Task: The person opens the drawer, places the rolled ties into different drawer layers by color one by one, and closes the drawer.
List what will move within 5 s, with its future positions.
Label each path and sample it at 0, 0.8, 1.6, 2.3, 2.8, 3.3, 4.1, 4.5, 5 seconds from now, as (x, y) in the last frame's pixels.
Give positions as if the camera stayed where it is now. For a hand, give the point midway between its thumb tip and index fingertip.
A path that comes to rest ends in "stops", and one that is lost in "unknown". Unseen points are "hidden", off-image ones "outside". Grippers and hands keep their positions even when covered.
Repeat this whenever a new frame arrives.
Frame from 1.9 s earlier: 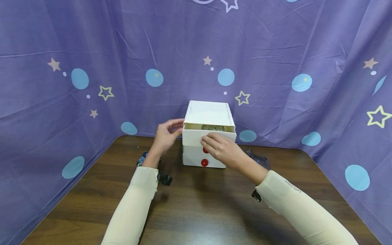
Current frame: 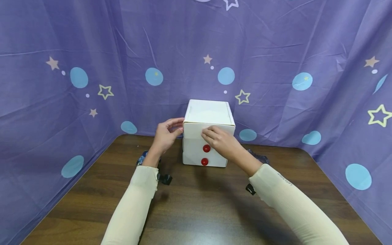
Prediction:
right hand: (201, 136) (200, 135) (197, 146) (198, 150) (199, 149) (199, 149) (199, 149) (199, 150) (199, 152)

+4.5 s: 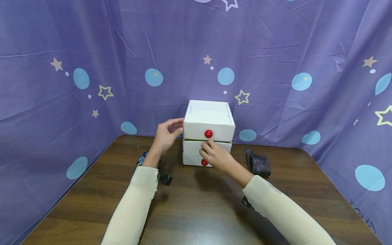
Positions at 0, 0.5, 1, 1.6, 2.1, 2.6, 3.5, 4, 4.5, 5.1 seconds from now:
white drawer with red knob: (207, 148) (208, 149) (207, 150) (207, 151) (207, 152) (208, 153) (208, 155) (208, 157) stops
right hand: (199, 150) (199, 152) (199, 154) (199, 156) (199, 159) (199, 161) (200, 165) (201, 167) (201, 169) (200, 171)

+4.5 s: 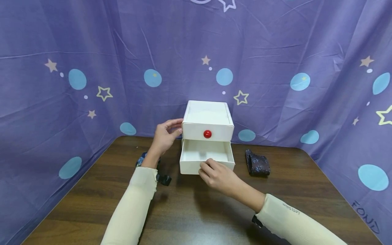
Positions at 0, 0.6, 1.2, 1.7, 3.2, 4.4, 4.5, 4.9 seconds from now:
white drawer with red knob: (207, 158) (207, 160) (207, 161) (207, 162) (207, 166) stops
right hand: (200, 169) (199, 171) (199, 174) (200, 177) (199, 185) (197, 183) (200, 179) (214, 163)

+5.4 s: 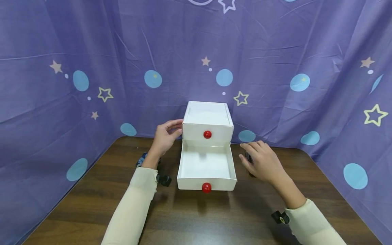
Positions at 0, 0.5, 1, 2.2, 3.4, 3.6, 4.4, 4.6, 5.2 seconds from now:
dark floral rolled tie: (257, 165) (257, 165) (257, 164) (256, 162) (260, 154) (260, 151) (254, 146) (252, 146) (243, 149)
right hand: (236, 151) (249, 156) (250, 162) (249, 163) (251, 153) (251, 151) (246, 147) (244, 146) (237, 147)

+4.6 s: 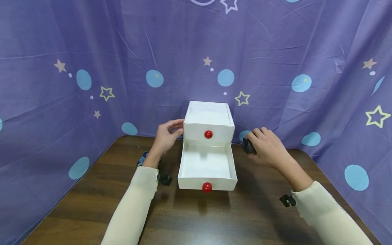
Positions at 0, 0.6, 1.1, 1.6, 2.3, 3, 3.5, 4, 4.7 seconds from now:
dark floral rolled tie: (253, 146) (245, 149) (234, 151) (223, 153) (214, 155) (212, 157) (212, 157) (213, 158) (213, 161)
right hand: (245, 146) (238, 147) (230, 150) (218, 152) (208, 154) (205, 160) (204, 161) (204, 163) (204, 165)

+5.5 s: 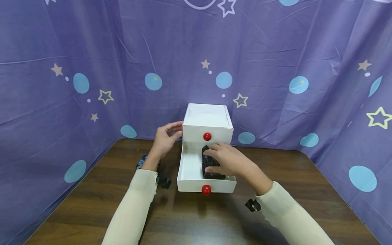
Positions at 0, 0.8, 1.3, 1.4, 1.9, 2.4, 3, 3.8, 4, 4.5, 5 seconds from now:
right hand: (201, 163) (196, 167) (193, 178) (192, 181) (189, 193) (192, 195) (197, 192) (196, 188) (196, 188) (196, 185) (197, 181)

